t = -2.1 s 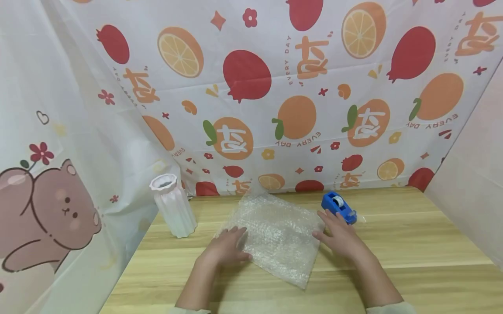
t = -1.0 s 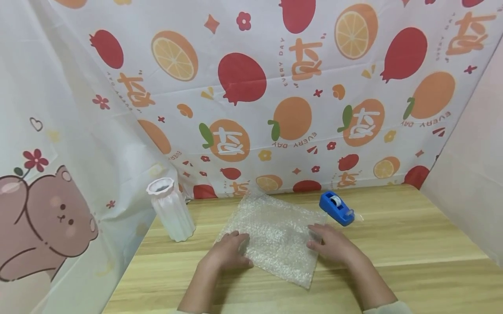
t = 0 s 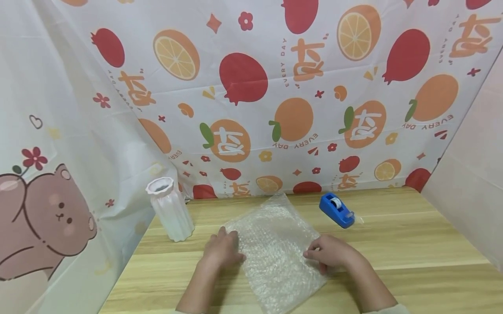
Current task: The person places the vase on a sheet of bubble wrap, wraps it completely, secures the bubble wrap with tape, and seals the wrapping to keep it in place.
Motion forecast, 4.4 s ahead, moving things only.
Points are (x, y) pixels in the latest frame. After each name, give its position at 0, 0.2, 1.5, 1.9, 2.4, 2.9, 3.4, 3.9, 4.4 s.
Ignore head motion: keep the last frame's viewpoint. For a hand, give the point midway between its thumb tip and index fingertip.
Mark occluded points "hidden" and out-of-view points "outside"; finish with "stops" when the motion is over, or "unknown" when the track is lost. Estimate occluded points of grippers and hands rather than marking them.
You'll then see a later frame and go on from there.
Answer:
bubble wrap sheet: (277, 250) (278, 249) (282, 248) (283, 248) (284, 242) stops
left hand: (227, 251) (225, 248) (230, 247) (234, 244) (245, 251) (253, 274) stops
right hand: (292, 258) (294, 262) (296, 263) (295, 263) (286, 260) (277, 249) (279, 223) (285, 248) (297, 262)

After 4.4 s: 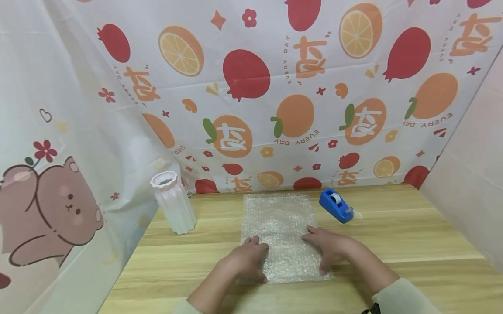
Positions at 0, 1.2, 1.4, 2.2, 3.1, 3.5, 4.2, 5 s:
left hand: (254, 267) (241, 242) (226, 223) (151, 180) (155, 179) unknown

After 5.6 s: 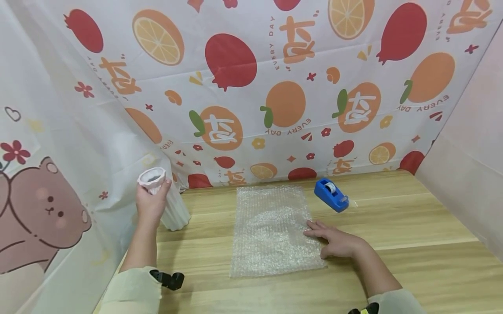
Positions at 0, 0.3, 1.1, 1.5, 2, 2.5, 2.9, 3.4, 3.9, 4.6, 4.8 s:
white ribbed vase: (166, 201) (166, 200) (169, 196) (192, 192) (224, 195) (243, 203) (258, 207) (270, 207) (269, 208) (274, 210) (272, 213)
left hand: (144, 176) (143, 177) (138, 173) (154, 173) (181, 179) (202, 186) (220, 188) (234, 197) (234, 199) stops
right hand: (299, 245) (298, 245) (298, 243) (299, 241) (288, 219) (270, 205) (272, 204) (284, 199) stops

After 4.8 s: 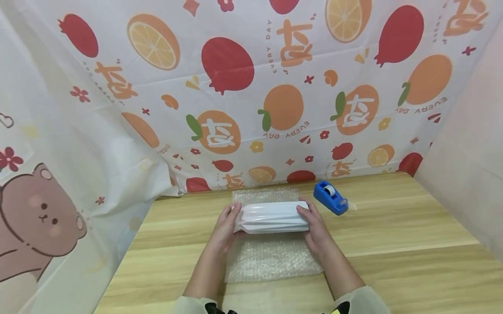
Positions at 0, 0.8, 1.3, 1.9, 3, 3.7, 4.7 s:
white ribbed vase: (271, 217) (274, 233) (272, 233) (273, 238) stops
left hand: (229, 205) (231, 222) (231, 223) (234, 226) (231, 227) (232, 228) (266, 236)
right hand: (285, 202) (286, 215) (283, 217) (281, 225) (280, 231) stops

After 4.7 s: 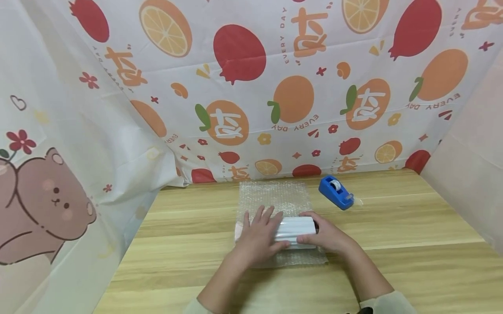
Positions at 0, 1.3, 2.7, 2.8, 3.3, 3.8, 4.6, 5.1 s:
white ribbed vase: (277, 233) (276, 230) (275, 226) (275, 226) (276, 224) (277, 222) stops
bubble wrap sheet: (277, 222) (275, 223) (274, 217) (274, 216) (275, 215) stops
left hand: (272, 228) (274, 228) (273, 224) (272, 223) (270, 218) (267, 212) (265, 205) (263, 206)
right hand: (285, 226) (285, 267) (278, 234) (274, 228) (268, 215) (269, 211) (271, 206) (270, 204)

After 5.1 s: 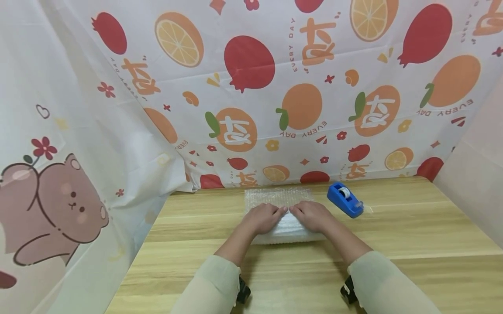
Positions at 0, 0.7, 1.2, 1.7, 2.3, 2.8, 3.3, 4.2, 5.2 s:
left hand: (271, 212) (271, 212) (271, 213) (271, 211) (269, 209) (272, 213) (273, 229) (275, 229) (276, 226)

